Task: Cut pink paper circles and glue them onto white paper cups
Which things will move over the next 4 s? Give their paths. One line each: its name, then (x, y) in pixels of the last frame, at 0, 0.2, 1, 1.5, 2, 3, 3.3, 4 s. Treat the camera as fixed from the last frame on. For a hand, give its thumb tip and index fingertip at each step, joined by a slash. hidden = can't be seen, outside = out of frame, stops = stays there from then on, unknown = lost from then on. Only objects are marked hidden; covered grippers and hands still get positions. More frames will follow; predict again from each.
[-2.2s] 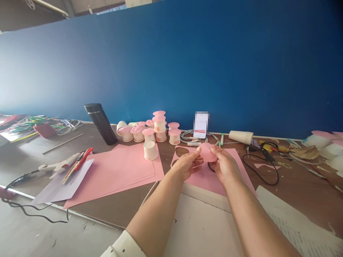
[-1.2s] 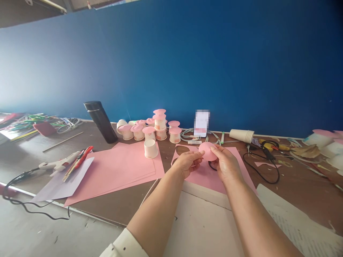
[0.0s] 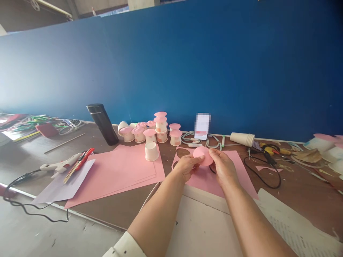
pink paper circle: (203, 156) (202, 156) (203, 156) (205, 154) (205, 153) (215, 159) (216, 164) (214, 166)
white paper cup: (152, 151) (152, 151) (152, 151) (152, 151) (152, 151) (154, 148) (154, 147) (200, 162)
left hand: (207, 155)/(203, 158) (207, 155)/(203, 157) (207, 155)/(203, 156) (205, 151)/(202, 156) (206, 154)/(199, 159) (162, 149)/(142, 140) (159, 150)/(142, 140) (200, 168)/(195, 145)
right hand: (209, 148)/(208, 149) (208, 149)/(208, 149) (208, 149)/(210, 148) (210, 150)/(212, 148) (210, 148)/(209, 148) (218, 155)/(219, 152) (218, 159)/(219, 157) (205, 143)/(204, 140)

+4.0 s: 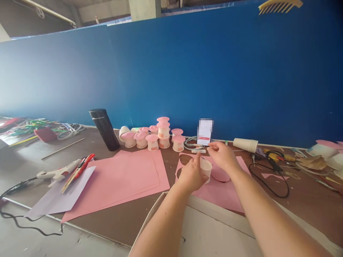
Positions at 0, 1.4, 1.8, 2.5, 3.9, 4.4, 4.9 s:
white paper cup: (205, 170) (205, 175) (207, 177) (204, 170) (206, 171) stops
white glue stick: (198, 151) (208, 157) (213, 161) (225, 159) (224, 161) (223, 160) (220, 158)
left hand: (205, 176)/(199, 152) (214, 160)/(207, 154) (216, 163)/(208, 158) (210, 179)/(199, 167) (210, 178)/(200, 167) (212, 179)/(201, 166) (212, 180)/(202, 166)
right hand: (210, 149)/(208, 146) (216, 160)/(210, 154) (218, 161)/(213, 155) (224, 156)/(222, 155) (220, 158)/(220, 152) (220, 158)/(221, 150) (218, 157)/(218, 150)

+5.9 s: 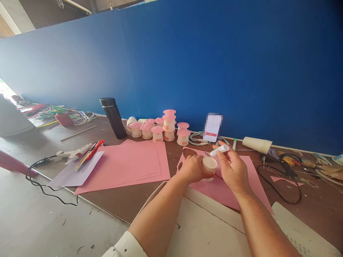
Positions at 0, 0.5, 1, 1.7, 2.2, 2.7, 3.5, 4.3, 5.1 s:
white glue stick: (219, 150) (213, 151) (213, 151) (218, 152) (208, 154) (207, 153) (214, 149) (226, 151) (211, 156)
right hand: (218, 151)/(219, 140) (211, 152)/(211, 141) (213, 151)/(214, 139) (215, 152)/(217, 142) (206, 154)/(207, 145) (206, 154)/(207, 145) (212, 150)/(214, 142) (229, 147)/(223, 147) (210, 156)/(211, 150)

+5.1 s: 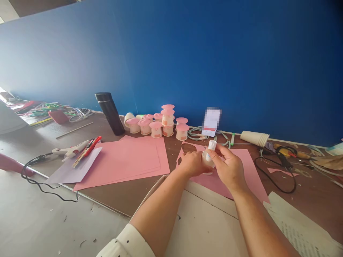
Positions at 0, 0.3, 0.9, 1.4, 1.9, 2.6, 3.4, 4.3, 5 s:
white glue stick: (211, 149) (214, 151) (215, 151) (222, 148) (215, 148) (212, 147) (211, 147) (216, 143) (211, 144)
right hand: (209, 149)/(210, 144) (213, 147)/(212, 144) (213, 150)/(211, 146) (222, 146)/(217, 143) (213, 147)/(214, 144) (210, 146)/(210, 144) (208, 147)/(211, 145) (213, 143)/(216, 139) (208, 144)/(210, 141)

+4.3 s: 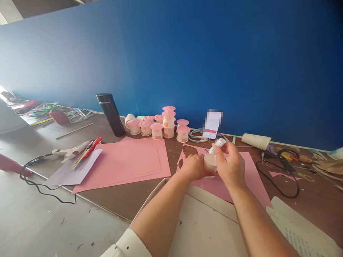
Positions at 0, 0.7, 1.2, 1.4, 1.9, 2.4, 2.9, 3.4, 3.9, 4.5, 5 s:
white glue stick: (217, 146) (212, 147) (217, 152) (213, 152) (213, 150) (220, 154) (221, 154) (225, 154) (222, 157) (229, 153) (221, 157)
left hand: (218, 175)/(205, 164) (213, 171)/(204, 164) (218, 173)/(205, 162) (217, 173)/(204, 163) (212, 169)/(204, 163) (216, 173)/(203, 162) (215, 170)/(202, 162) stops
right hand: (214, 145)/(217, 141) (209, 147)/(211, 143) (214, 152)/(216, 149) (211, 152)/(212, 149) (211, 151)/(212, 147) (218, 153)/(220, 150) (219, 153)/(221, 150) (222, 152)/(224, 151) (220, 154)/(221, 152) (229, 150)/(227, 148) (217, 157)/(220, 155)

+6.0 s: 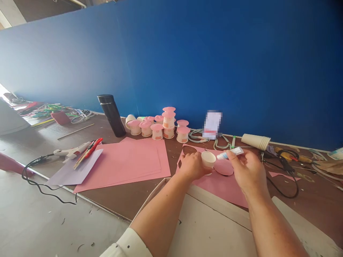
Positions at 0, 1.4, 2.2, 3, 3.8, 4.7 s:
white glue stick: (230, 153) (226, 147) (221, 146) (215, 145) (216, 152) (210, 153)
left hand: (213, 171)/(201, 160) (213, 170)/(202, 161) (214, 176)/(201, 162) (214, 176)/(203, 164) (213, 165)/(198, 155) (211, 163)/(197, 155)
right hand: (228, 150)/(230, 151) (225, 144)/(226, 141) (220, 145)/(220, 140) (216, 144)/(216, 135) (212, 152)/(216, 148) (208, 155)/(211, 150)

